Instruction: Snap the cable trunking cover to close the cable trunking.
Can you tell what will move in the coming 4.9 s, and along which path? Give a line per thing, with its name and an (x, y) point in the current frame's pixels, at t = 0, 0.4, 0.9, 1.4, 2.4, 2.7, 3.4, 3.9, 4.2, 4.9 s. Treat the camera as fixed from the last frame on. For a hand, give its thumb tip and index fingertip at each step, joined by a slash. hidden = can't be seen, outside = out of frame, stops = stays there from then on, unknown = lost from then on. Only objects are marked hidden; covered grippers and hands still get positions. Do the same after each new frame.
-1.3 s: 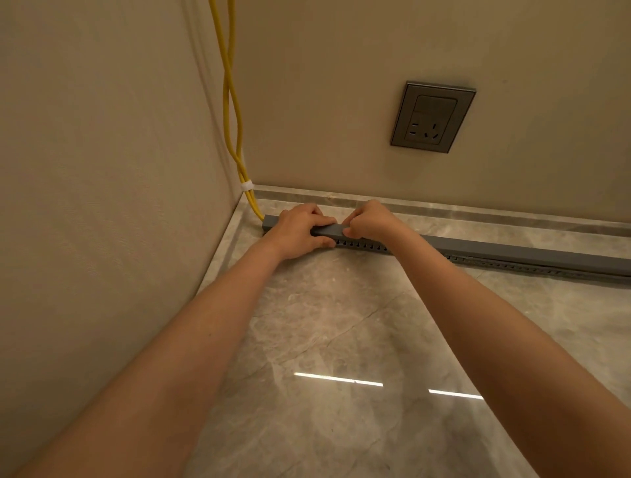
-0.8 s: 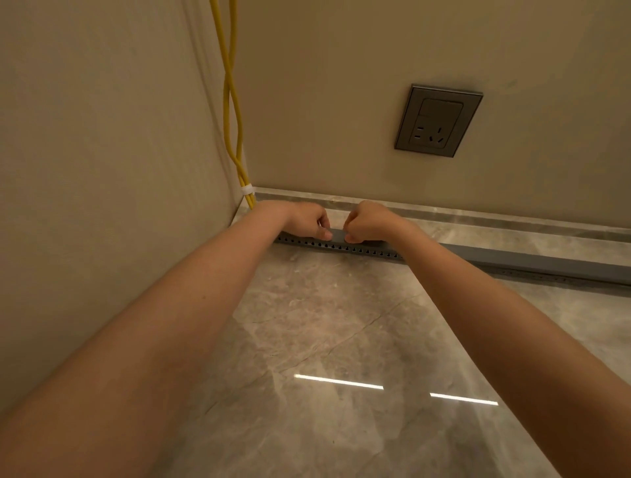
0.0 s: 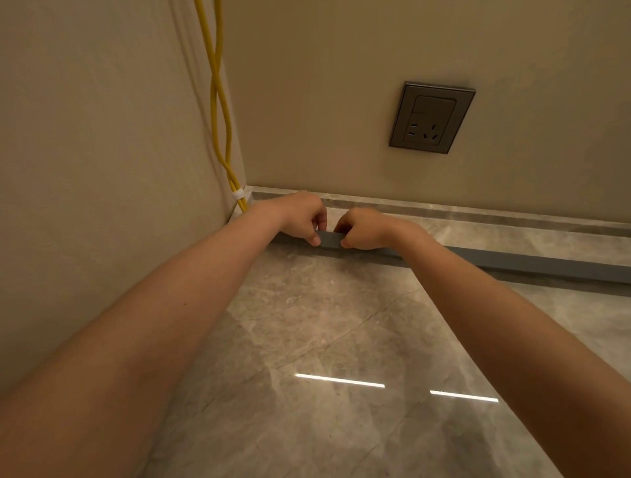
grey slotted cable trunking with cover: (465, 257) (460, 259) (439, 255) (437, 251) (442, 248) (442, 249) (444, 248) (446, 247) (440, 248) (439, 258)
left hand: (320, 241)/(323, 229) (317, 236)/(311, 233) (314, 235)/(309, 233) (302, 208)/(289, 225) (278, 239)/(288, 219) (280, 241)/(288, 223) (280, 235)/(285, 222) (281, 228)/(286, 224) (281, 227)/(285, 224) (282, 245)/(286, 232)
right hand: (343, 240)/(333, 235) (344, 242)/(336, 237) (319, 203)/(329, 225) (319, 202)/(330, 224) (312, 232)/(316, 219) (312, 233)/(315, 223) (309, 227)/(324, 220) (313, 228)/(322, 226) (300, 229)/(310, 231) (298, 210)/(304, 221)

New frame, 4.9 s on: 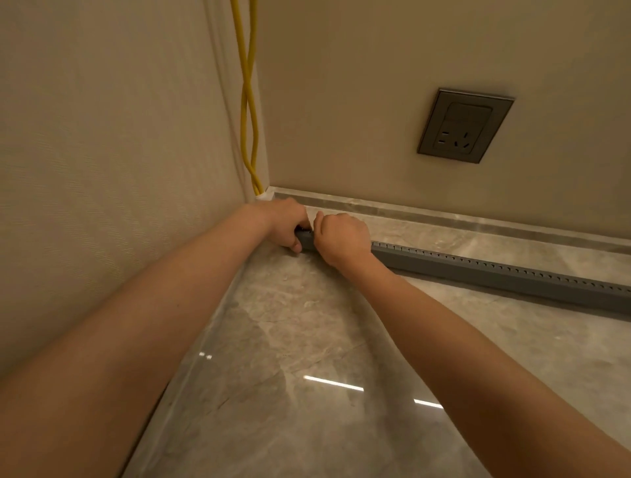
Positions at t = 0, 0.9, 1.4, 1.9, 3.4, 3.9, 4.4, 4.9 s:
grey slotted cable trunking with cover: (463, 271) (462, 267) (463, 264) (493, 272) (519, 242) (488, 236) (485, 235) (499, 234)
left hand: (302, 247)/(306, 235) (318, 196)/(308, 210) (319, 197)/(309, 211) (342, 262)/(346, 230) (436, 232)/(435, 222) (430, 228)/(436, 212) (463, 270)/(483, 253) (477, 264)/(489, 256)
right hand: (320, 214)/(325, 225) (327, 211)/(327, 221) (332, 204)/(333, 220) (357, 250)/(363, 229) (453, 236)/(454, 221) (517, 238)/(505, 225) (527, 237)/(513, 232) (543, 258)/(531, 265)

